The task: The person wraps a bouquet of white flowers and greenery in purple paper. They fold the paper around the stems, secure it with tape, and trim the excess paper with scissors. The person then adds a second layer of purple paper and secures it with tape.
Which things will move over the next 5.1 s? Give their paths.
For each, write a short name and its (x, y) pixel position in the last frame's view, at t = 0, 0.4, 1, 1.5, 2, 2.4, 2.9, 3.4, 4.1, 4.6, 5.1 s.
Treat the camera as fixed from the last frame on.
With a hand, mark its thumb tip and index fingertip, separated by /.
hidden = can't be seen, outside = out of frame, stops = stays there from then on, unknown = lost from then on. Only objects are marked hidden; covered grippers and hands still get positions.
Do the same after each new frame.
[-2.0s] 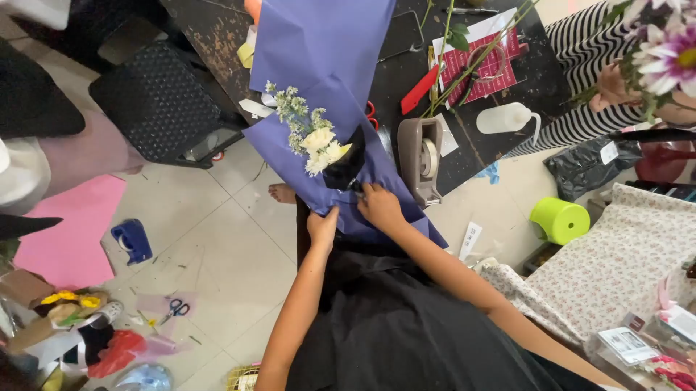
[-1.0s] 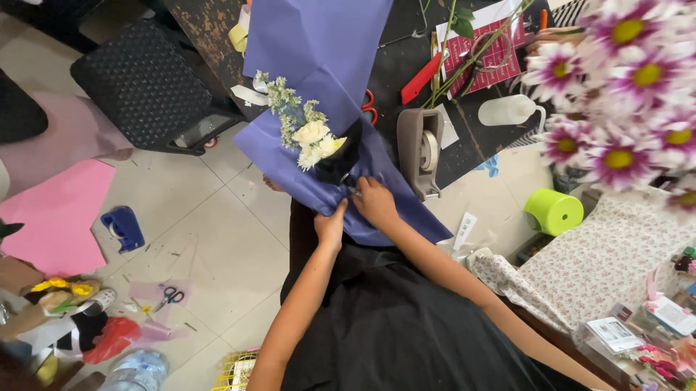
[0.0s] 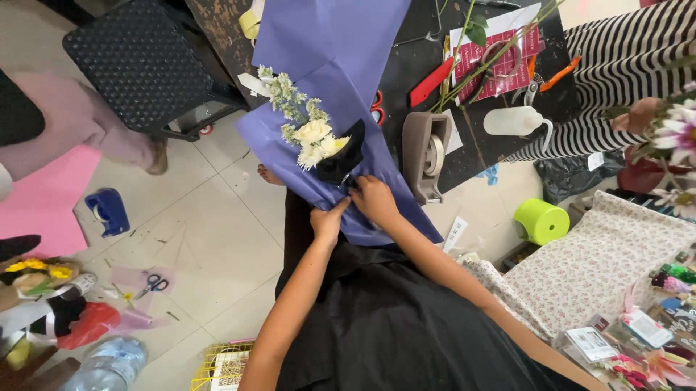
right hand: (352, 194)/(356, 184) (380, 164)/(388, 148) (364, 186)/(369, 184) (358, 188)/(364, 183) (359, 193)/(361, 191) (362, 187)/(366, 182) (358, 188)/(358, 186) (359, 187)/(360, 183) (350, 194)/(353, 187) stops

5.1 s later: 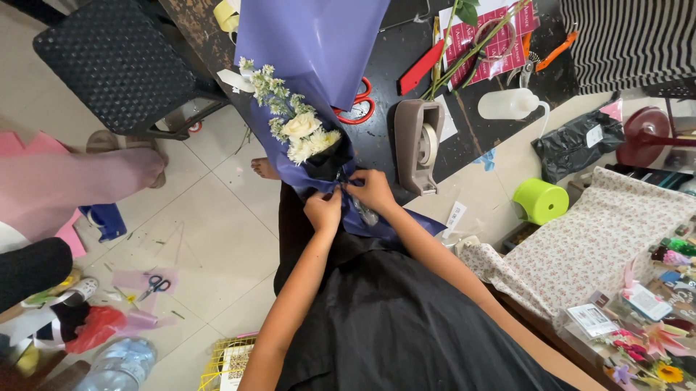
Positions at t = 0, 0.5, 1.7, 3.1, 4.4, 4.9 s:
white flower bouquet in purple paper: (319, 150) (319, 148) (301, 147) (216, 54) (431, 212) (432, 218)
left hand: (338, 186)/(334, 193) (340, 187)/(336, 189) (335, 185)/(339, 185) (315, 136)/(328, 137) (347, 221)/(352, 215) (345, 220)/(345, 213)
right hand: (345, 186)/(348, 179) (348, 186)/(350, 179) (353, 185)/(349, 177) (393, 229)/(404, 216) (553, 261)/(553, 260) (565, 295)/(564, 293)

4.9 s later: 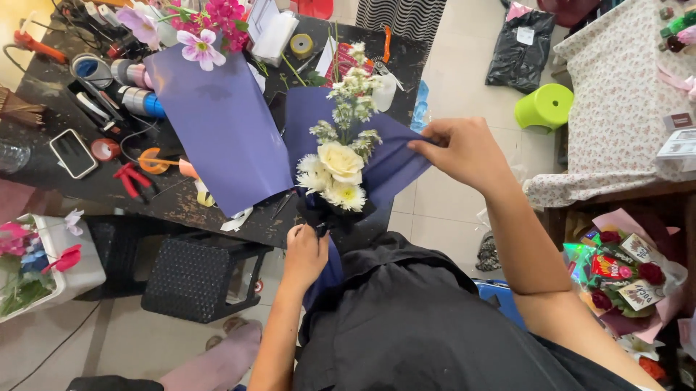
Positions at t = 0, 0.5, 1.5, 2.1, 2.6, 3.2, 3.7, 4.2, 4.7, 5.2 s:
white flower bouquet in purple paper: (341, 182) (328, 184) (306, 175) (356, 172) (430, 182) (424, 165) (420, 163) (486, 192) (428, 191) (409, 163)
strip of clear tape: hidden hidden hidden hidden hidden (411, 195) (407, 200) (387, 169) (393, 188) (400, 209)
left hand: (323, 234)/(322, 231) (319, 232)/(316, 223) (316, 222)/(314, 217) (341, 213)/(340, 212) (404, 220)/(397, 221) (405, 198)/(398, 204) (416, 192)/(402, 206) (449, 224)/(432, 225) (397, 223)/(384, 227) (379, 203)/(367, 211)
right hand: (416, 146)/(421, 145) (392, 118)/(399, 102) (353, 156)/(369, 163) (392, 126)/(398, 115) (384, 179)/(386, 174) (422, 203)/(421, 208) (405, 205)/(405, 201) (382, 169)/(382, 171) (397, 183)/(401, 183) (419, 211)/(440, 218)

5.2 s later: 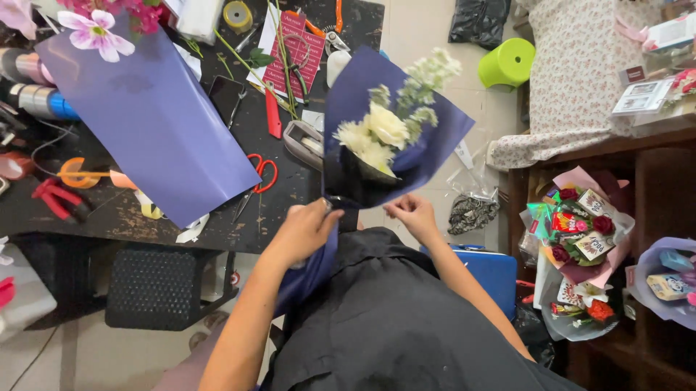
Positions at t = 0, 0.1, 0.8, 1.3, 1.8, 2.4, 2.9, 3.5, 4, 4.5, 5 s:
white flower bouquet in purple paper: (368, 165) (342, 151) (352, 259) (282, 133) (273, 187) (261, 162) (254, 159) (189, 238) (149, 293) (102, 338) (75, 332)
strip of clear tape: (364, 206) (328, 194) (329, 160) (272, 177) (271, 173) (270, 190) (269, 204) hidden hidden hidden hidden
left hand: (339, 214)/(327, 221) (318, 197)/(303, 199) (289, 191)/(302, 177) (234, 150)/(238, 162) (258, 176)/(264, 164) (303, 203)/(246, 181) (243, 220)/(226, 214) (267, 215)/(262, 203) (253, 266)/(243, 256) (233, 281)/(216, 273) (214, 279)/(197, 279)
right hand: (385, 207)/(406, 213) (376, 223)/(387, 217) (356, 120)/(350, 117) (280, 191)/(288, 191) (270, 159)/(261, 160) (303, 207)/(294, 188) (294, 202)/(293, 173) (279, 258)/(258, 235) (254, 260)/(249, 248) (220, 279)/(215, 270) (224, 306)/(199, 298)

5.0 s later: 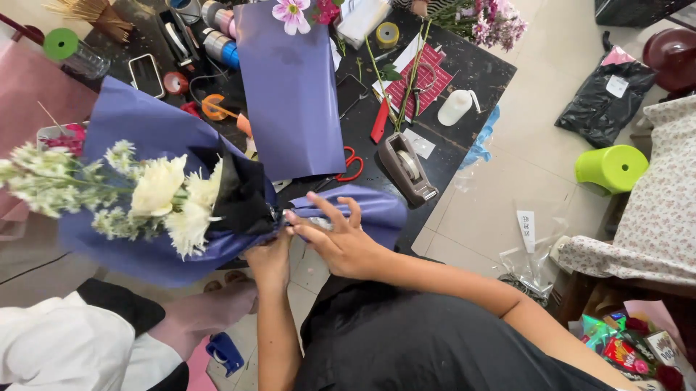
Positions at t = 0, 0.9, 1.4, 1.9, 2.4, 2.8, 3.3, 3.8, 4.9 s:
white flower bouquet in purple paper: (212, 201) (291, 219) (222, 202) (223, 205) (245, 142) (297, 126) (266, 116) (266, 116) (283, 128)
purple wrapping paper sheet: (289, 92) (289, 92) (289, 92) (265, 81) (349, 104) (390, 125) (292, 143) (315, 221) (209, 256)
left hand: (294, 224)/(280, 218) (323, 232)/(313, 220) (274, 239)/(266, 234) (267, 237)/(267, 241) (276, 167)/(280, 174) (315, 154)/(307, 157) (329, 194)/(293, 164) (321, 263)/(328, 259) (216, 281)/(218, 271)
right hand: (308, 242)/(296, 224) (313, 148)/(316, 138) (340, 160)/(346, 145) (329, 149)/(337, 144) (473, 179)/(462, 174) (494, 237)/(467, 190) (435, 241)/(410, 226) (460, 293)/(447, 283) (310, 177)/(319, 154)

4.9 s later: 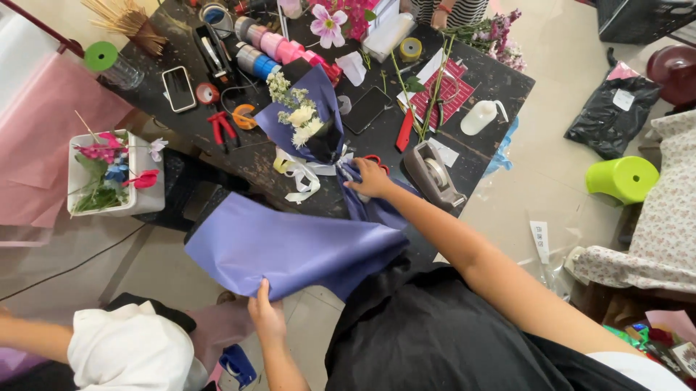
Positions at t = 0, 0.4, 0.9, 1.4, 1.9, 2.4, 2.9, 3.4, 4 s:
white flower bouquet in purple paper: (320, 136) (316, 132) (517, 71) (463, 105) (355, 141) (366, 135) stops
purple wrapping paper sheet: (288, 250) (289, 247) (359, 217) (365, 178) (294, 223) (327, 222) (395, 229) (506, 186) (466, 201)
left hand: (262, 282)/(262, 273) (286, 300)/(281, 281) (313, 261)/(322, 235) (299, 215)/(277, 214) (277, 281)/(285, 271) (296, 277)/(290, 266) (321, 271)/(303, 256) (350, 290)/(315, 238) (309, 287)/(334, 295)
right hand: (345, 183)/(352, 161) (340, 168)/(343, 158) (505, 132)/(513, 121) (468, 157)/(472, 144) (365, 178)/(381, 153) (384, 209)/(385, 171) (389, 211)/(387, 193) (466, 184)/(464, 181) (508, 244)/(496, 262)

